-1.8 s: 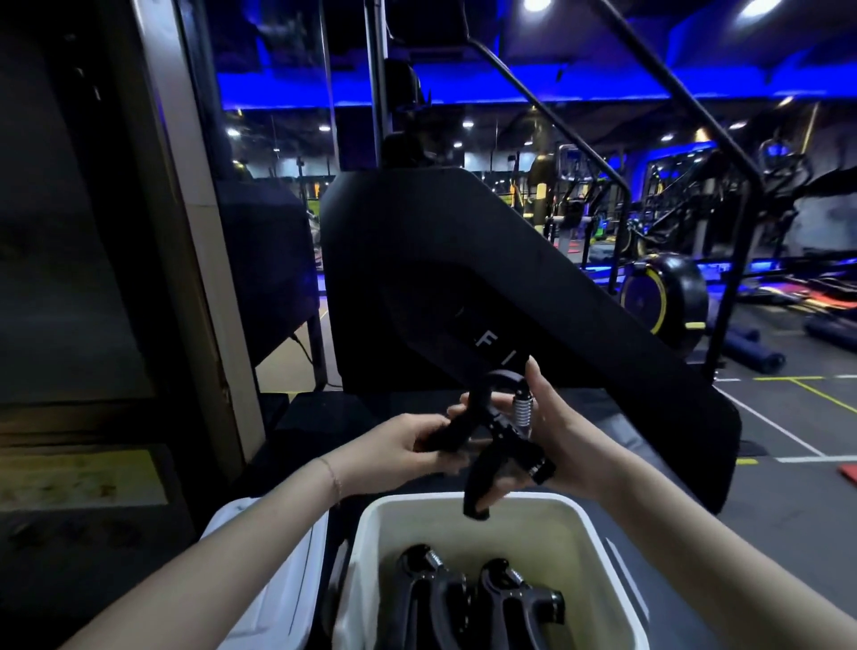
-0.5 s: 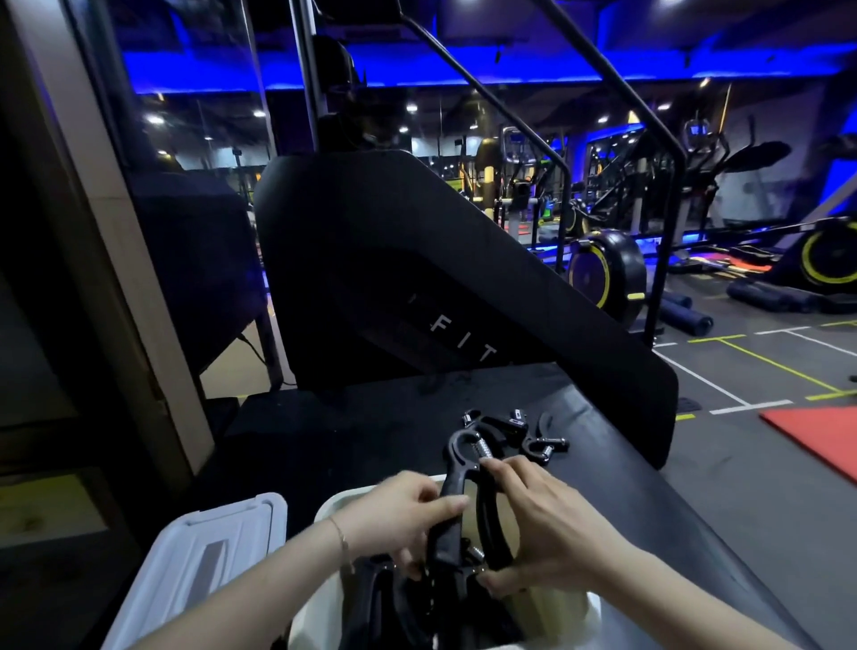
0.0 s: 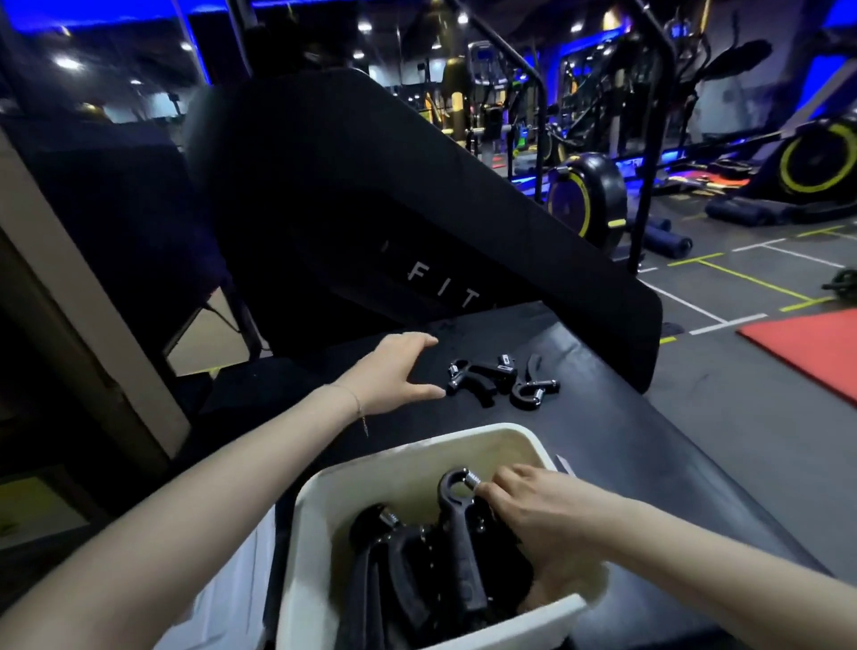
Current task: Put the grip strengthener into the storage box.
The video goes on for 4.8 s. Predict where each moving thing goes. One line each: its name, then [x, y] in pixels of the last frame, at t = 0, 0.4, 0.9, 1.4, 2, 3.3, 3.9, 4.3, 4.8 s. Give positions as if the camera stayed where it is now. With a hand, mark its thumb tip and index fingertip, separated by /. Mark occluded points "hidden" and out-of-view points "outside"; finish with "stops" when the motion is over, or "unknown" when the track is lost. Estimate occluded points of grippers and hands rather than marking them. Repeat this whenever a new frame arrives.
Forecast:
black grip strengthener: [477, 378] [477, 378] [477, 378] [492, 379] [471, 345] [410, 388] [400, 424] [385, 457] [374, 461]
left hand: [445, 388]/[436, 336] [474, 413]/[472, 346] [479, 416]/[485, 359] [485, 405]/[498, 360] [477, 369]/[481, 321] [336, 393]/[383, 320] [448, 393]/[438, 297] [431, 409]/[411, 361] [422, 424]/[414, 390]
right hand: [520, 565]/[480, 470] [518, 616]/[482, 483] [500, 604]/[478, 496] [485, 575]/[470, 497] [487, 581]/[469, 499] [468, 344]/[452, 351] [440, 345]/[436, 342] [416, 383]/[416, 384] [415, 394]/[417, 406]

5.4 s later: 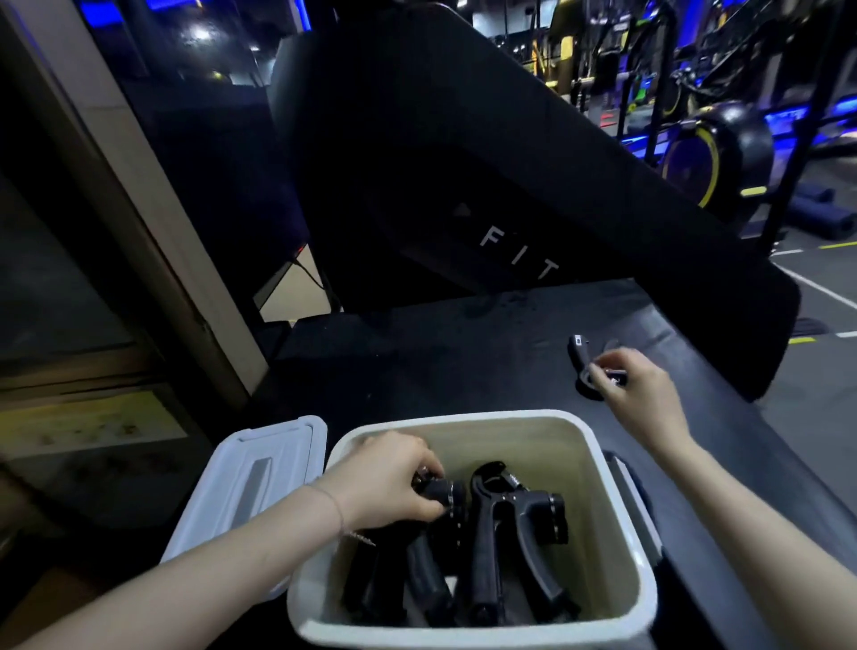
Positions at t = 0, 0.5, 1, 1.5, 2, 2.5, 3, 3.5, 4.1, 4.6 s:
black grip strengthener: [408, 536] [411, 560] [415, 554] [401, 538] [401, 538] [401, 538] [401, 538] [401, 538] [412, 517] [414, 516]
black grip strengthener: [592, 369] [592, 369] [596, 371] [616, 303] [491, 308] [451, 369] [443, 472] [488, 507] [482, 540] [506, 532]
left hand: [452, 505]/[443, 483] [453, 520]/[459, 481] [449, 512]/[458, 477] [456, 468]/[451, 447] [455, 338]/[450, 224] [450, 386]/[436, 379] [450, 446]/[442, 483] [430, 464]/[432, 473] [404, 580]/[419, 570] [428, 578]/[431, 568]
right hand: [591, 368]/[596, 369] [564, 388]/[600, 354] [573, 389]/[607, 383] [591, 304]/[600, 320] [505, 259]/[491, 286] [450, 312]/[478, 291] [470, 555]/[469, 373] [543, 590]/[501, 441] [513, 574]/[449, 545] [491, 542]/[482, 545]

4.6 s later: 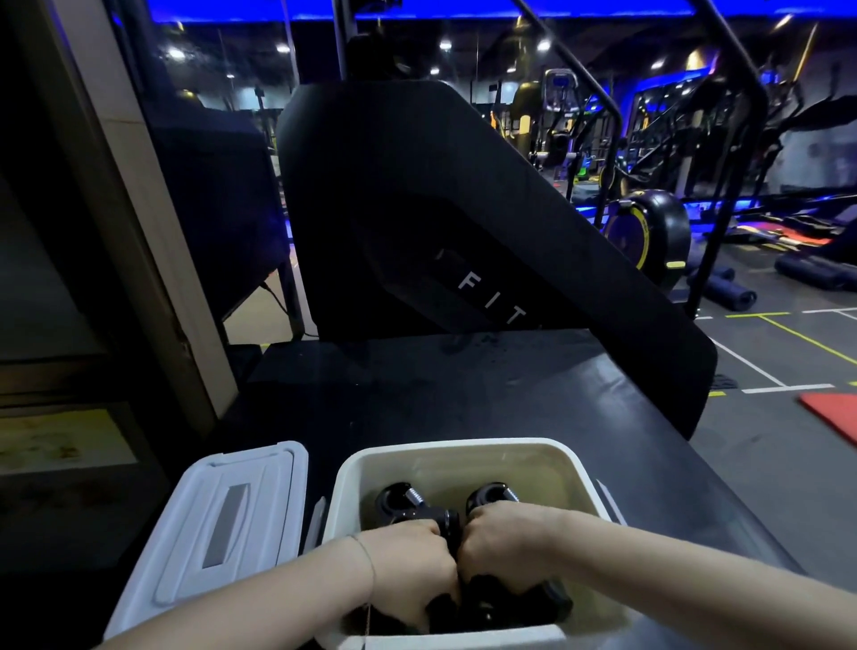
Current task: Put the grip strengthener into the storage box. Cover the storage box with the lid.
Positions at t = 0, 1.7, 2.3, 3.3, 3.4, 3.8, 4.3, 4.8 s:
black grip strengthener: [415, 536] [401, 560] stops
pale plastic lid with gray handle: [225, 525] [225, 525] [225, 525] [225, 525] [225, 525] [245, 520] [249, 521] [262, 490]
left hand: [430, 596]/[431, 587] [382, 401]/[414, 435] [402, 533]/[405, 462] [175, 574]/[119, 586] [164, 572]/[126, 586] [226, 559]/[146, 585] [235, 553]/[172, 584] [208, 510]/[195, 527]
right hand: [488, 560]/[480, 564] [557, 393]/[509, 424] [516, 535]/[503, 445] [510, 520]/[511, 454] [507, 519]/[510, 455] [502, 532]/[511, 455] [509, 541]/[511, 457] [518, 532]/[512, 451]

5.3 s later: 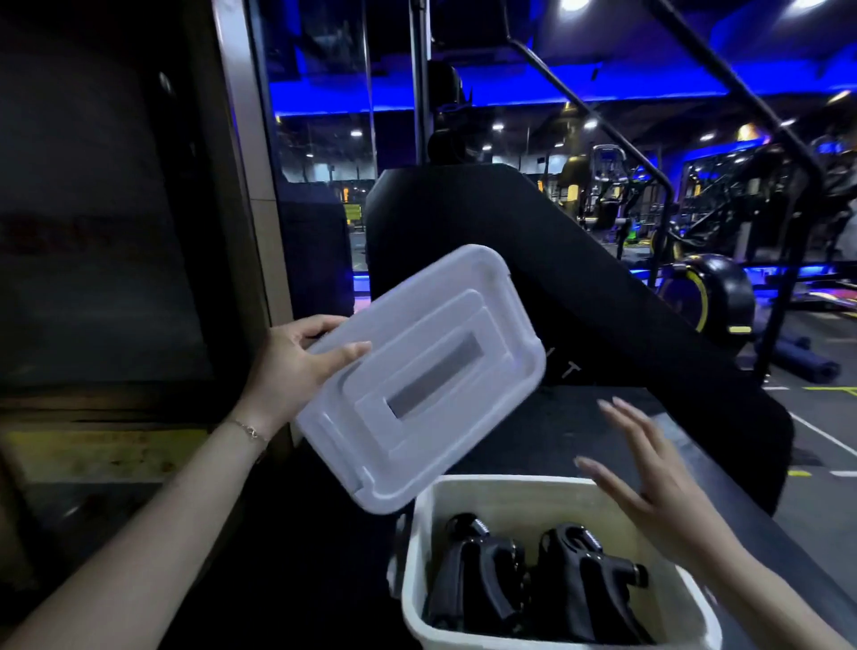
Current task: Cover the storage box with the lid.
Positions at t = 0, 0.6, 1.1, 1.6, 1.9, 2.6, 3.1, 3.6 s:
pale plastic lid with gray handle: [431, 377] [528, 460] [525, 519] [533, 541] [534, 538] [537, 543] [532, 538] [526, 529]
left hand: [368, 346]/[365, 329] [422, 401]/[413, 369] [423, 507]/[414, 465] [436, 511]/[428, 472] [452, 504]/[439, 467] [438, 519]/[443, 518] [432, 502]/[414, 468] [429, 496]/[414, 465]
right hand: [586, 465]/[592, 399] [651, 443]/[673, 394] [642, 527]/[627, 520] [632, 529]/[633, 525] [604, 511]/[603, 492] [635, 534]/[626, 545] [639, 522]/[649, 543] [630, 514]/[637, 534]

